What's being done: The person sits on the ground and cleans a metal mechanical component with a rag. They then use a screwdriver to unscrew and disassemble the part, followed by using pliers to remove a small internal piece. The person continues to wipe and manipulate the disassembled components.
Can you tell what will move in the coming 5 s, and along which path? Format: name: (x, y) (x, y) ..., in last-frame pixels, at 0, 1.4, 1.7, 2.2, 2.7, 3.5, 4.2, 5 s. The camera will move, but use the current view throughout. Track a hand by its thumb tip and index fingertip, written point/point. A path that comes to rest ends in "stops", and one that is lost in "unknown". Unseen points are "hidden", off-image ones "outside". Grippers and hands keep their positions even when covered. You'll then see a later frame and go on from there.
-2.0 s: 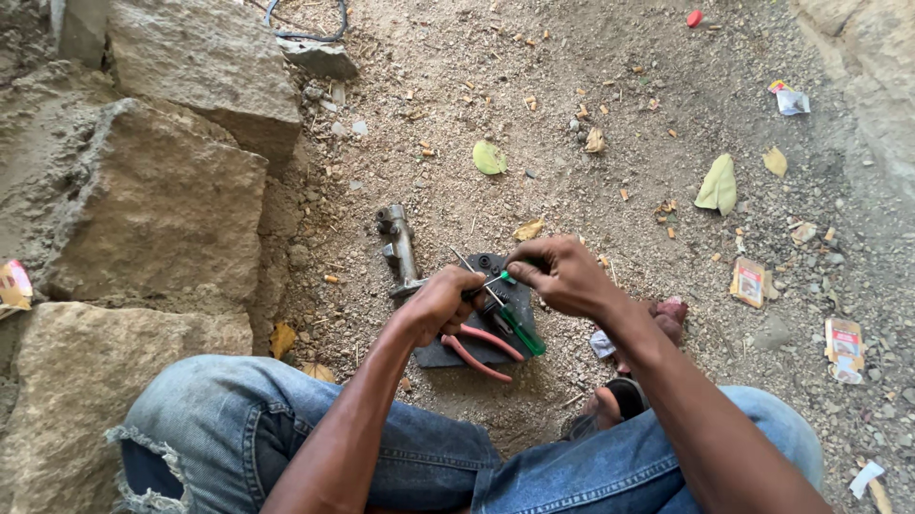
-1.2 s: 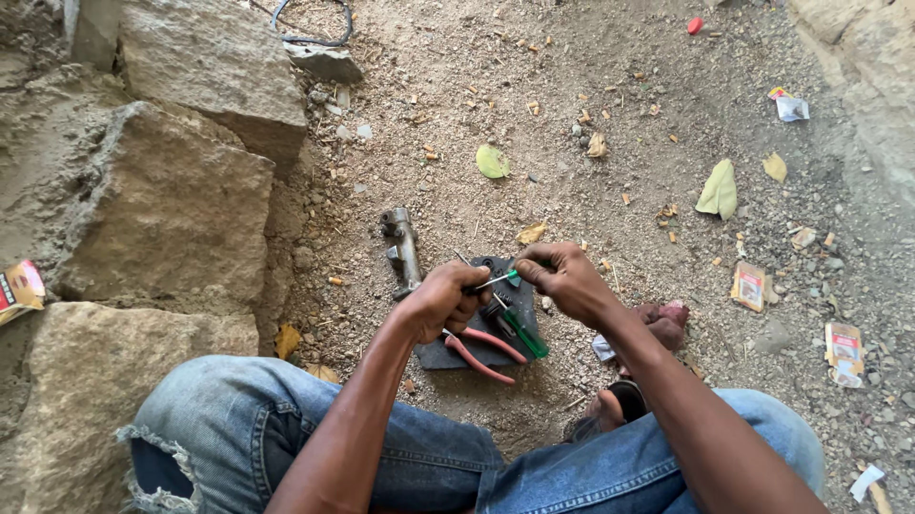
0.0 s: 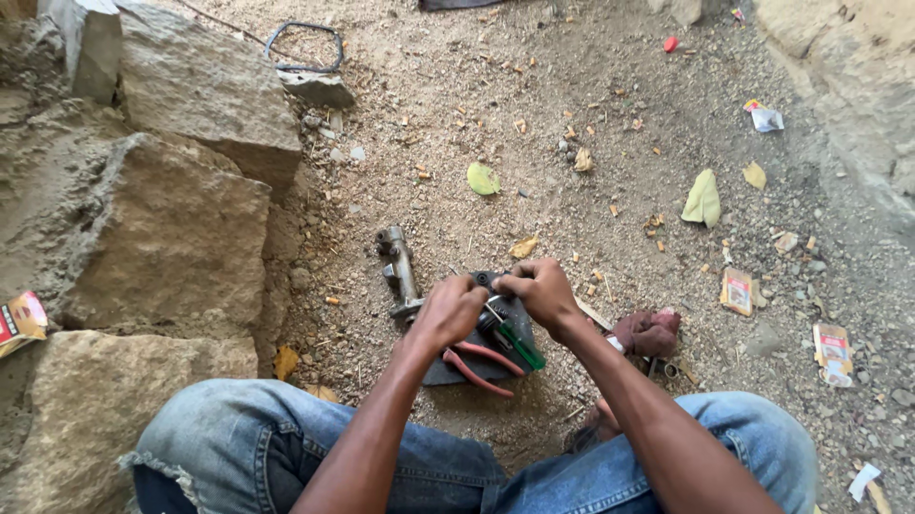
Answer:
small green screwdriver: hidden hidden hidden hidden hidden hidden (523, 272) (546, 263)
small dark metal piston: (483, 293) (489, 303) (489, 307) (489, 310) (487, 312) (478, 312) (438, 281) (435, 278)
left hand: (478, 289)/(477, 308) (495, 278)/(490, 309) (499, 282)/(493, 311) (499, 286)/(498, 313) (493, 281)/(484, 315) (487, 273)/(471, 314) (421, 240)/(434, 273) (420, 241)/(448, 266)
right hand: (499, 283)/(504, 295) (496, 296)/(493, 304) (499, 299)/(492, 305) (498, 300)/(489, 310) (497, 302)/(482, 312) (491, 310)/(494, 315) (523, 268)/(534, 287) (537, 254)/(545, 267)

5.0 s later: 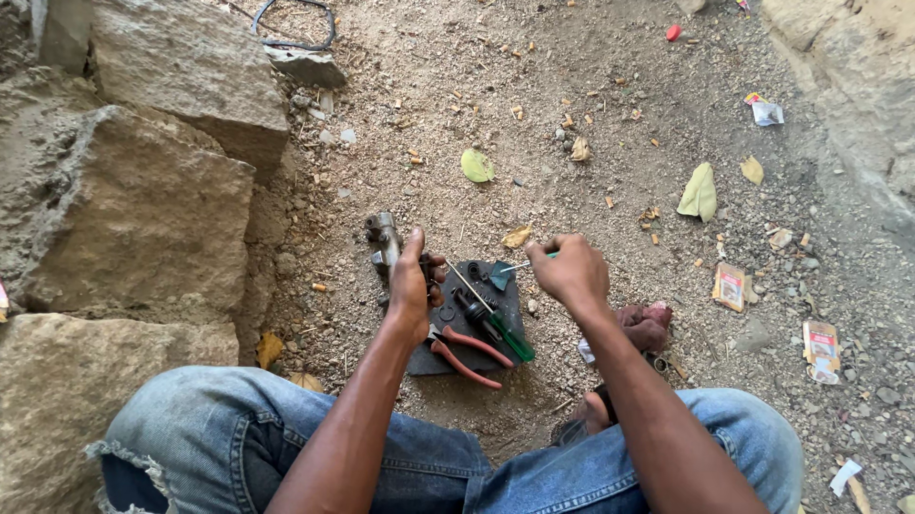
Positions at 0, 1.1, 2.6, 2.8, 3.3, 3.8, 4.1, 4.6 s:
small green screwdriver: (540, 258) (536, 302) (536, 302) (536, 302) (536, 302) (536, 302) (536, 302) hidden
small dark metal piston: (427, 271) (429, 271) hidden hidden hidden hidden (443, 255) (461, 244)
maroon rag: (643, 328) (624, 331) (494, 245) (494, 245) (473, 264) (477, 263) (547, 256) (557, 316)
left hand: (413, 233)/(440, 259) (415, 249)/(444, 256) (435, 235)/(496, 240) (447, 241)/(489, 256) (453, 255)/(486, 262) (473, 258)/(488, 258) (443, 234)/(446, 238) (475, 255)/(471, 247)
right hand: (532, 249)/(539, 262) (589, 287)/(600, 280) (505, 227)/(510, 220) (515, 223)/(503, 218) (487, 266)/(487, 254) (496, 252)/(481, 249) (575, 234)/(564, 222) (549, 274)/(548, 270)

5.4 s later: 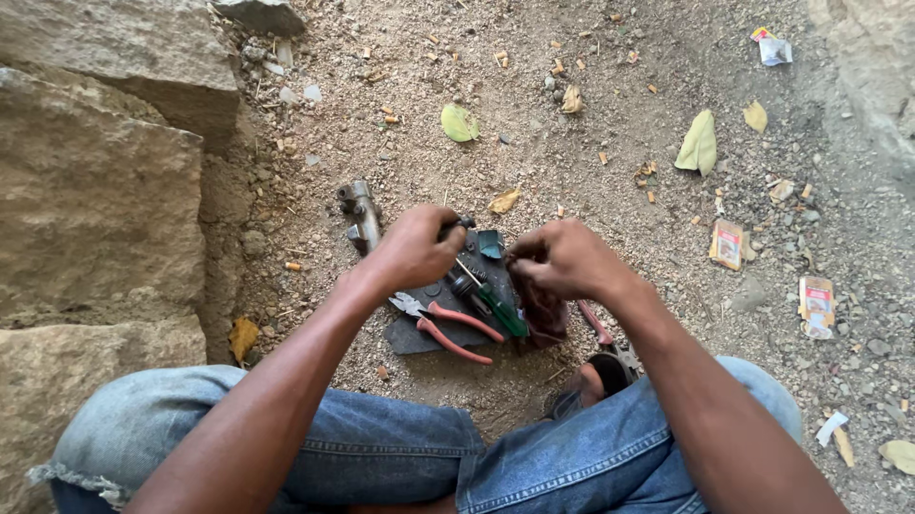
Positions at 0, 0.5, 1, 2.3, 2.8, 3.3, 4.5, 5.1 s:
small dark metal piston: (456, 226) (478, 241) (493, 251) (477, 243) (490, 249) hidden (518, 258) (482, 233)
left hand: (461, 235)/(457, 252) (480, 260)/(473, 259) (481, 262)/(493, 253) (480, 237)/(494, 245) (489, 240)/(488, 264) (501, 304)/(490, 299) (510, 286)/(519, 287) (477, 247)/(488, 232)
right hand: (522, 270)/(510, 258) (497, 239)/(494, 231) (535, 229)/(530, 221) (521, 228)/(515, 220) (494, 234)/(496, 230) (508, 257)/(509, 250) (516, 254)/(522, 250) (501, 235)/(496, 230)

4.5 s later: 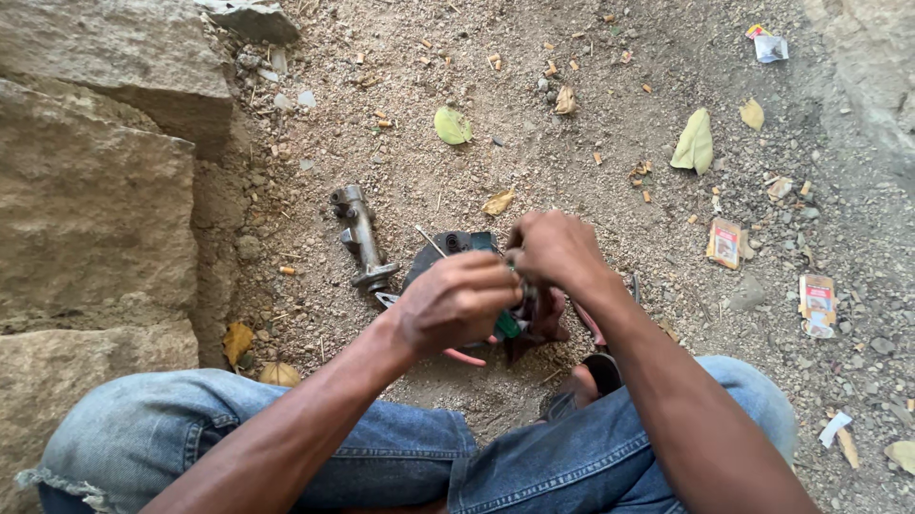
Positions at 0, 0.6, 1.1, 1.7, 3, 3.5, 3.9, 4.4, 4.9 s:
small dark metal piston: (510, 266) (476, 242) (478, 251) (436, 227) (440, 218) (453, 241) (475, 259) (461, 248) (451, 245)
maroon rag: (540, 317) (518, 296) (520, 305) (516, 292) (503, 259) (471, 256) (499, 280) (457, 290) (469, 275)
left hand: (503, 294)/(512, 295) (471, 255)/(482, 240) (471, 256)/(482, 249) (419, 222)/(435, 207) (435, 209)/(453, 221) (454, 250)/(487, 251) (451, 238)/(486, 260) (449, 231)/(468, 252) (451, 233)/(454, 238)
right hand: (510, 262)/(517, 257) (494, 243)/(488, 239) (482, 221)/(487, 223) (494, 226)/(496, 223) (506, 208)/(494, 199) (462, 254)/(455, 235) (502, 221)/(492, 203) (474, 248)/(466, 235) (492, 225)/(488, 219)

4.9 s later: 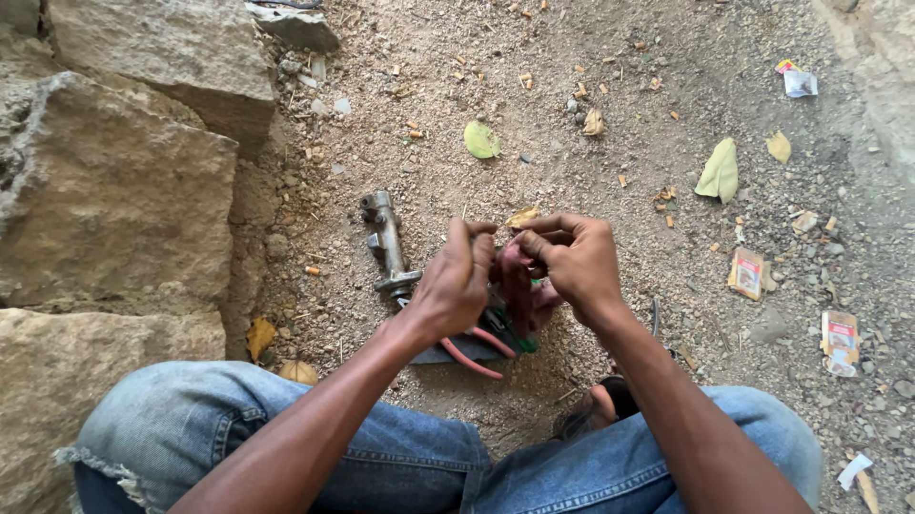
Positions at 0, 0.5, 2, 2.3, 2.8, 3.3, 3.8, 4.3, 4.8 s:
small green screwdriver: hidden hidden hidden hidden (536, 259) (597, 206) (562, 205) (567, 212) (567, 215)
small dark metal piston: (481, 252) (472, 249) (446, 221) (469, 231) (471, 235) (487, 242) (496, 242) stops
maroon rag: (522, 286) (515, 291) (620, 310) stops
left hand: (485, 240)/(486, 245) (455, 231)/(470, 250) (442, 217)/(448, 206) (461, 217)/(477, 213) (463, 219)/(480, 217) (477, 223)/(504, 217) (485, 225)/(504, 222) stops
right hand: (525, 235)/(521, 229) (519, 249)/(512, 239) (524, 277)/(518, 259) (530, 278)/(534, 272) (537, 274)/(532, 261) (568, 200)/(551, 203) (527, 215)/(527, 213) (529, 215)/(536, 217) (524, 222)/(536, 220)

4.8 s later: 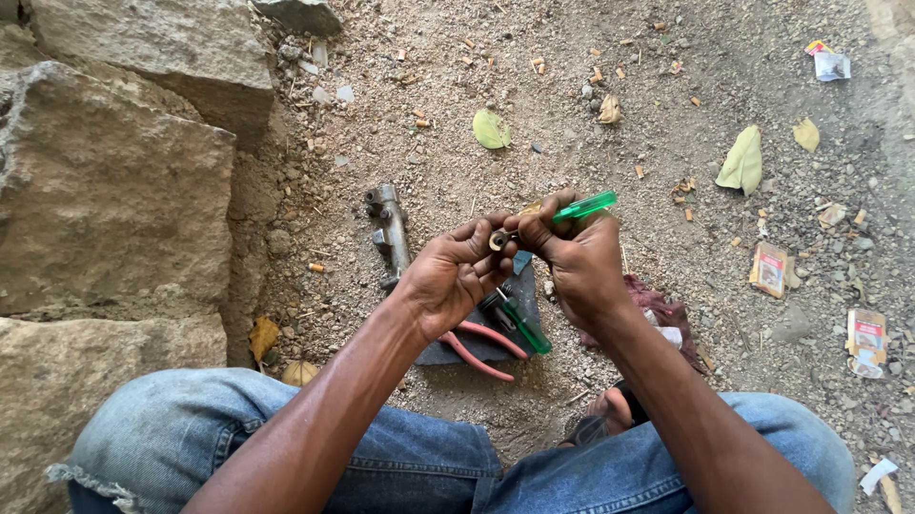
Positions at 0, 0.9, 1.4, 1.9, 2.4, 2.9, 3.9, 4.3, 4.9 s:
small green screwdriver: (570, 211) (560, 212) (557, 213) (547, 228) (588, 211) (551, 226) (562, 218) (567, 225) (586, 258)
small dark metal piston: (499, 241) (500, 252) (502, 258) (500, 266) (483, 249) (483, 251) (459, 235) (464, 238) (470, 241)
maroon rag: (648, 317) (648, 317) (648, 317) (648, 317) (648, 317) (648, 317) (648, 317) (648, 317) (595, 320)
left hand: (486, 223)/(506, 221) (494, 231)/(511, 232) (495, 231)/(508, 250) (500, 252)/(500, 268) (480, 227)/(485, 250) (483, 224)/(472, 234) (456, 212)/(463, 230) (461, 216)/(460, 231) (462, 219)/(470, 239)
right hand: (527, 219)/(538, 216) (518, 234)/(533, 227) (511, 242)/(529, 232) (518, 264)/(527, 254) (538, 221)/(560, 227) (497, 257)/(533, 242) (519, 252)/(543, 233) (541, 250)/(544, 245) (591, 294)/(611, 291)

